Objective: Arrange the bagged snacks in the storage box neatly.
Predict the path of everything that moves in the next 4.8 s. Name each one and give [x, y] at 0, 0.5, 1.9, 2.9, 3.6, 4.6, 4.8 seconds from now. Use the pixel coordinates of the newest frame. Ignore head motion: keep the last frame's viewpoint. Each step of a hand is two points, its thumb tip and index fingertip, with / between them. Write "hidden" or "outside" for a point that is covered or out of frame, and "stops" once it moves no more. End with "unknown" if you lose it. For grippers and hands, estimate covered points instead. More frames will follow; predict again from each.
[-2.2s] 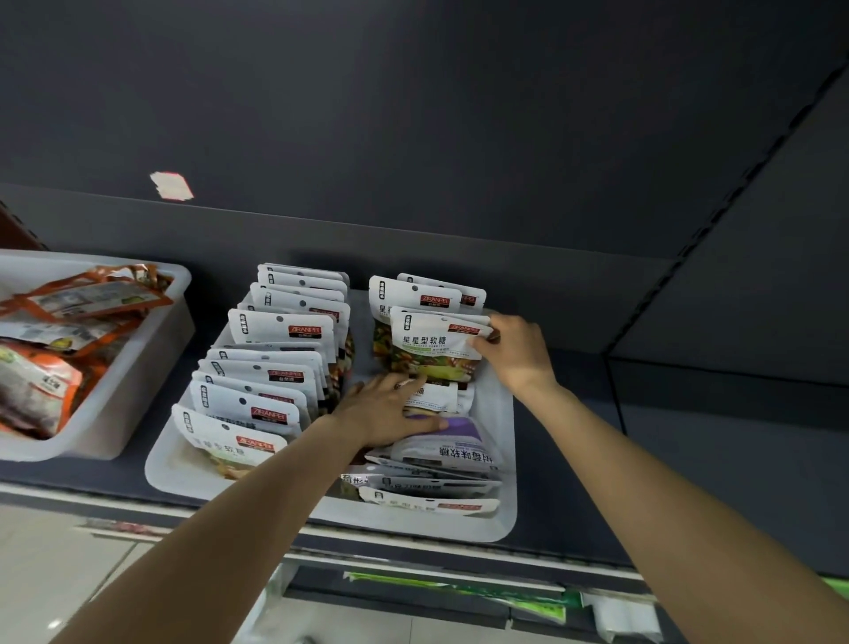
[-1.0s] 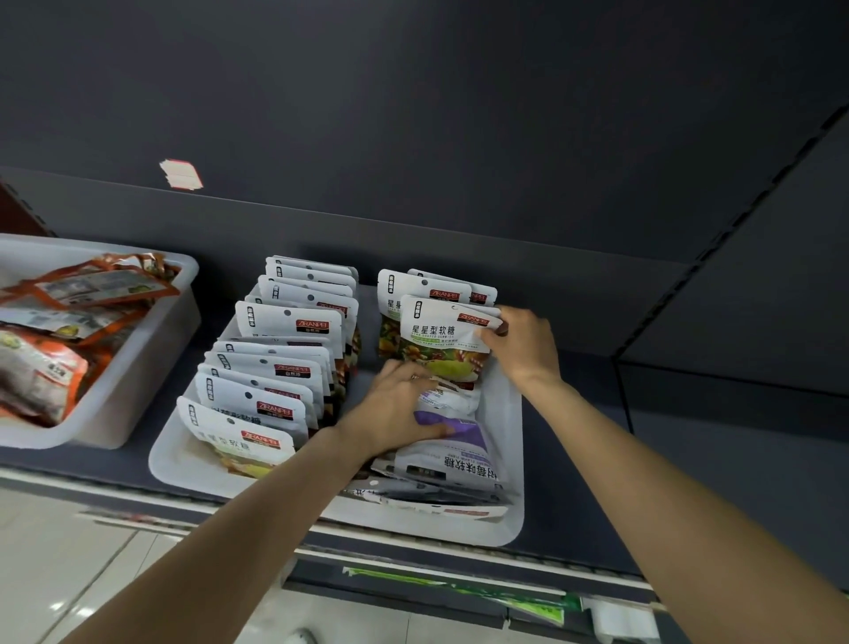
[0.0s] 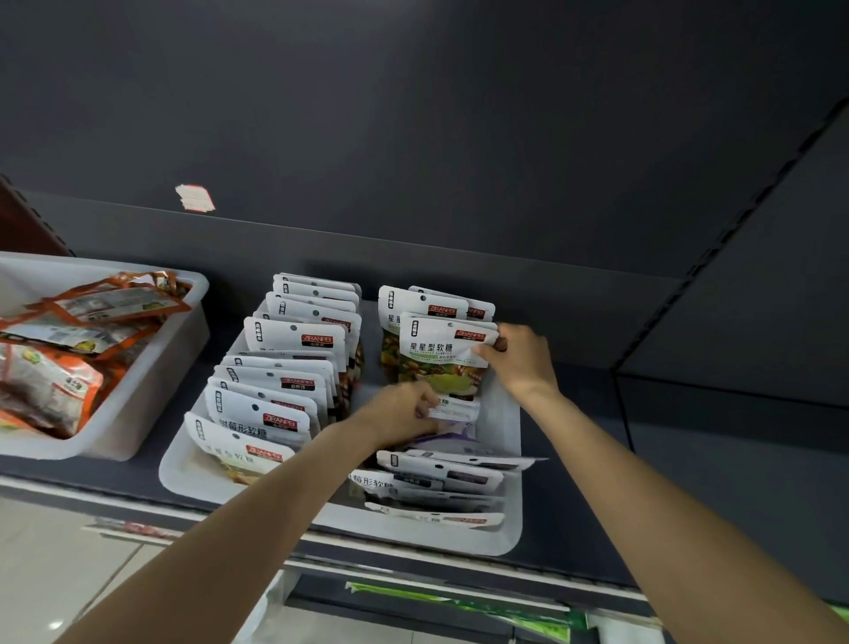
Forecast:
white and green star gummy bag: [442, 352] [444, 353] [451, 340] [440, 325] stops
white and purple berry candy bag: [451, 412] [446, 414] [455, 398] [465, 383] [460, 396] [468, 398] [455, 396]
white and purple berry candy bag: hidden hidden hidden [404, 412] [388, 383] [396, 400] [392, 375]
left hand: [441, 424]/[435, 407] [442, 436]/[421, 391] [423, 380]/[420, 381] [386, 377]/[399, 374] [368, 341]/[384, 330] [405, 363]/[385, 381] [385, 353]/[376, 367]
right hand: [477, 342]/[477, 338] [476, 339]/[477, 332] [478, 343]/[478, 333] [478, 359]/[458, 318] [474, 353]/[469, 355] [488, 376]/[465, 334] [485, 359]/[452, 307]

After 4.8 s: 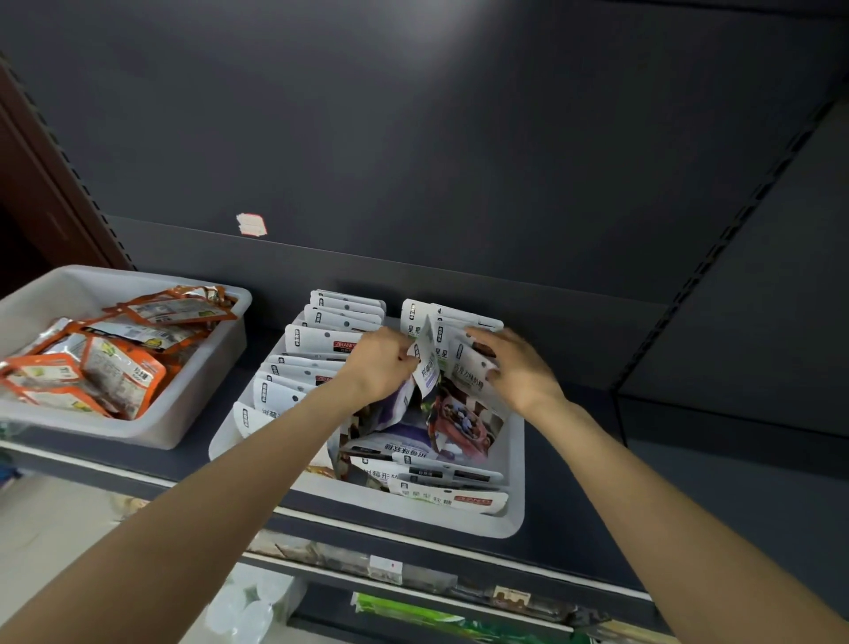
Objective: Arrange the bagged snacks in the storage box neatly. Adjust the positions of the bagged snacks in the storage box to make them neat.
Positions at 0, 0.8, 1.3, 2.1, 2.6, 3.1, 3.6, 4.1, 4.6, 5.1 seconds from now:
white and purple berry candy bag: [467, 398] [475, 389] [498, 404] [468, 363] [469, 365] [467, 362] [477, 365] [461, 361] [467, 377] [463, 373]
white and purple berry candy bag: [413, 376] [337, 387] [373, 391] [382, 415] [378, 426] [414, 379] [406, 372] [402, 364] stops
white raspberry gummy bag: hidden hidden hidden [432, 460] [421, 460] [450, 420] [452, 426] [448, 432] stops
left hand: [408, 356]/[399, 368] [365, 342]/[392, 331] [444, 358]/[465, 358] [411, 438]/[429, 436] [428, 469]/[432, 441] [439, 376]/[443, 375] [456, 390]/[422, 332] [434, 322]/[407, 285] [445, 348]/[444, 320] [450, 302]/[439, 310]
right hand: [494, 367]/[466, 320] [498, 346]/[506, 351] [478, 345]/[472, 346] [483, 417]/[474, 379] [485, 419]/[470, 385] [501, 383]/[489, 365] [459, 413]/[524, 358] [459, 362]/[510, 321] [494, 340]/[490, 346] [484, 343]/[507, 319]

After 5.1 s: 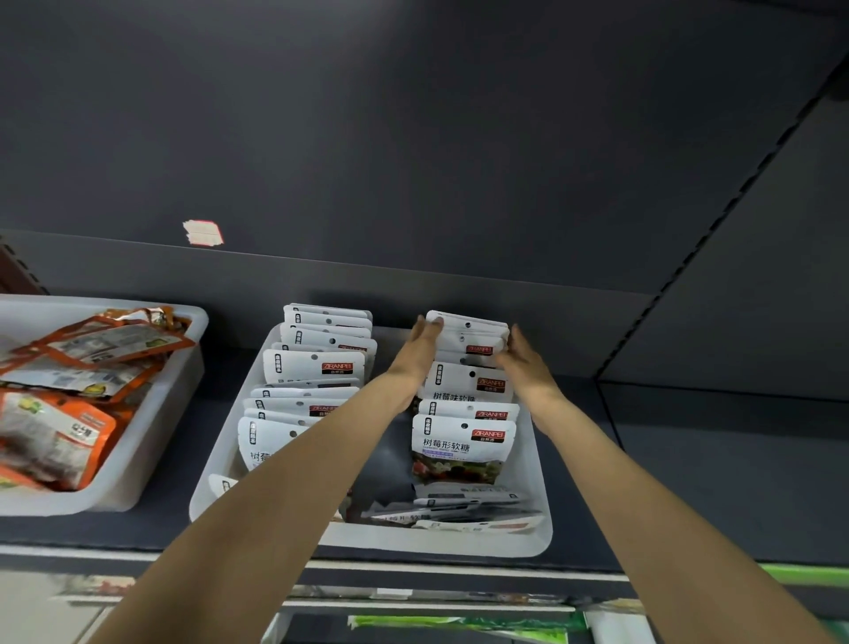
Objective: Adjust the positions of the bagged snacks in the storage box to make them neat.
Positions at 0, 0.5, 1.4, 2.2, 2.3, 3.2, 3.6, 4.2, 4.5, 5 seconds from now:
white and purple berry candy bag: [466, 382] [466, 386] [462, 390] [464, 396] [464, 404] [467, 394] stops
white and purple berry candy bag: [468, 412] [468, 412] [468, 412] [470, 453] [467, 461] [468, 470] [468, 470] [468, 470] [478, 446] [475, 411]
white raspberry gummy bag: [460, 447] [460, 447] [460, 447] [460, 447] [463, 460] [461, 476] [469, 477] [474, 483] [478, 475] [478, 427]
white chocolate milk candy bag: [467, 497] [467, 497] [467, 497] [467, 497] [467, 497] [464, 495] [465, 495] [469, 502] [472, 483] [477, 453]
white and green star gummy bag: [478, 523] [478, 523] [478, 523] [478, 523] [478, 523] [469, 532] [472, 528] [474, 528] [474, 521] [468, 493]
left hand: [451, 311]/[430, 316] [454, 333]/[448, 311] [434, 333]/[432, 336] [458, 416]/[449, 375] [453, 443]/[450, 387] [405, 483]/[413, 476] [427, 475]/[400, 437] [435, 444]/[428, 422] [450, 431]/[455, 415] [432, 404]/[454, 406]
right hand: [485, 350]/[502, 320] [481, 353]/[488, 323] [490, 365]/[502, 331] [496, 419]/[495, 386] [487, 463]/[485, 422] [499, 522]/[503, 468] [497, 509]/[499, 460] [493, 496]/[515, 435] [473, 506]/[505, 425] [471, 480]/[504, 402]

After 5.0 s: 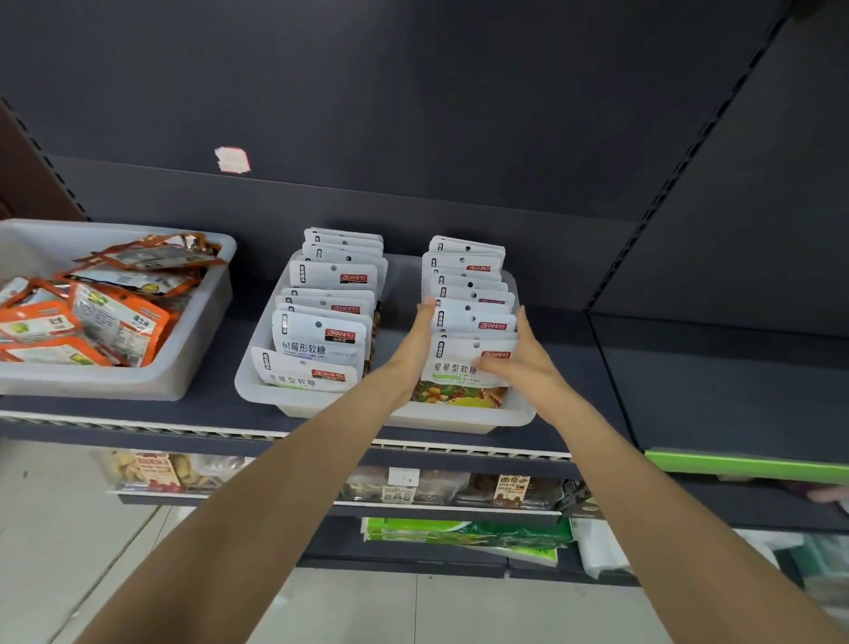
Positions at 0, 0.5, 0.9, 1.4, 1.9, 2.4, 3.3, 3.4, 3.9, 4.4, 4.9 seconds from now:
white and purple berry candy bag: [467, 283] [467, 283] [470, 282] [476, 287] [471, 290] [471, 295] [473, 286] [472, 291] [471, 293] [468, 293] [471, 302]
white and purple berry candy bag: [472, 297] [469, 295] [472, 294] [476, 298] [472, 307] [472, 307] [473, 299] [474, 304] [472, 329] [472, 319] [472, 319]
white raspberry gummy bag: [475, 321] [470, 322] [473, 326] [473, 326] [473, 326] [473, 326] [474, 325] [474, 330] [473, 352] stops
white chocolate milk candy bag: [474, 337] [469, 345] [479, 347] [479, 347] [479, 347] [479, 347] [479, 347] [479, 347] [472, 372] stops
white and green star gummy bag: [466, 370] [475, 387] stops
left hand: [436, 300]/[455, 310] [445, 300]/[431, 283] [433, 251]/[433, 260] [450, 230]/[452, 259] [446, 224]/[435, 247] [434, 242]/[432, 249] [456, 293]/[454, 259] [459, 304]/[457, 264] [449, 305]/[440, 295] [423, 260]/[415, 270] [455, 236]/[449, 262]
right hand: [469, 363]/[498, 304] [484, 317]/[499, 286] [507, 281]/[521, 266] [493, 260]/[499, 245] [487, 262]/[499, 240] [489, 265]/[495, 244] [487, 292]/[497, 253] [487, 302]/[497, 262] [496, 320]/[507, 299] [519, 295]/[535, 282] [494, 279]/[490, 262]

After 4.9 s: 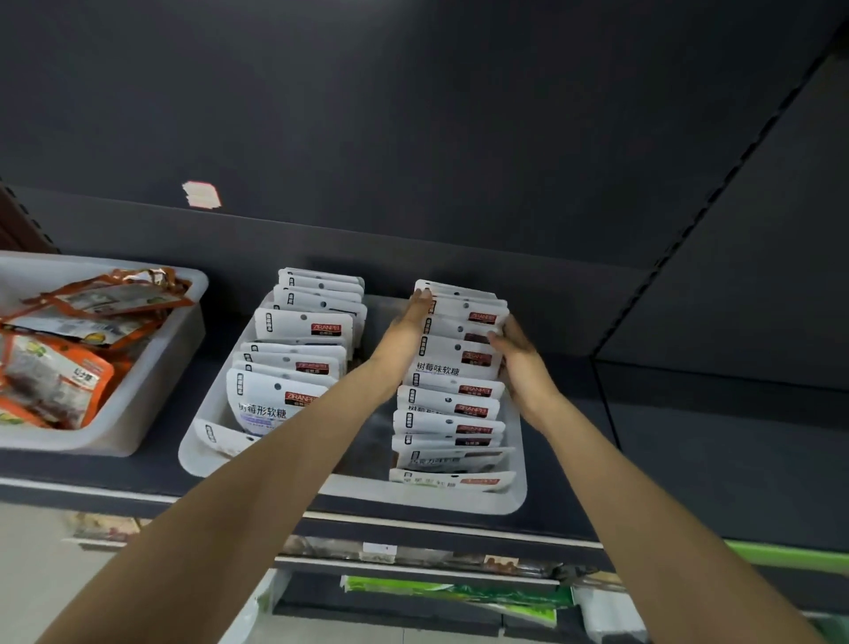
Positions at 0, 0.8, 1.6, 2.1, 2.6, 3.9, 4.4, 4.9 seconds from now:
left hand: [438, 289]/[435, 310] [425, 306]/[413, 289] [424, 316]/[418, 296] [412, 306]/[411, 291] [417, 300]/[424, 299] [416, 297]/[406, 289] [439, 303]/[434, 271] [442, 300]/[436, 269]
right hand: [483, 335]/[480, 314] [489, 317]/[486, 305] [495, 327]/[495, 335] [492, 314]/[489, 318] [488, 314]/[489, 312] [474, 329]/[499, 293] [468, 322]/[488, 282] [484, 317]/[504, 295]

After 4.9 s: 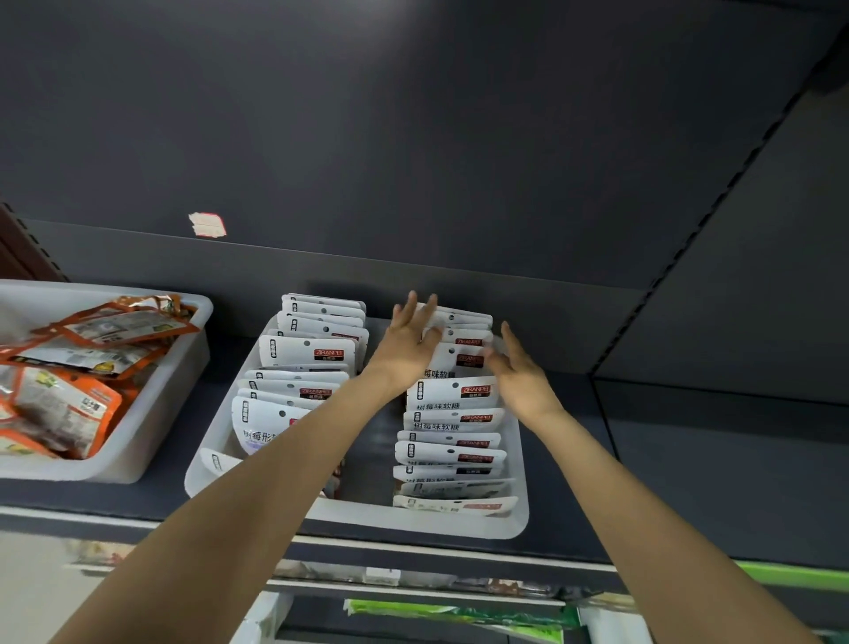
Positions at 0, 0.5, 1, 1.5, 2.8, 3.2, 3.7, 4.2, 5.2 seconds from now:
white and green star gummy bag: [463, 340] [463, 340] [463, 340] [463, 340] [451, 334] [451, 338] [447, 344] [444, 351] [450, 352]
white and purple berry candy bag: [454, 392] [459, 388] [461, 368] [457, 370] [448, 374] [447, 379] [462, 384] [457, 402] [456, 388]
white and purple berry candy bag: [454, 420] [460, 411] [457, 385] [454, 385] [449, 393] [449, 393] [457, 402] [458, 422] [458, 404]
white raspberry gummy bag: [450, 455] [455, 451] [452, 428] [453, 430] [450, 457] stops
white and green star gummy bag: [455, 506] [455, 506] [446, 483] [455, 495] stops
left hand: [442, 325]/[436, 293] [439, 409]/[422, 366] [427, 348]/[441, 354] [422, 341]/[410, 342] [418, 288]/[429, 308] [422, 297]/[431, 314] [444, 368]/[447, 372] [437, 401]/[450, 388] [437, 393]/[446, 366]
right hand: [483, 341]/[502, 318] [492, 414]/[494, 380] [483, 384]/[495, 357] [479, 378]/[497, 351] [475, 342]/[479, 314] [476, 342]/[488, 312] [494, 362]/[485, 378] [478, 344]/[465, 320] [485, 341]/[485, 341]

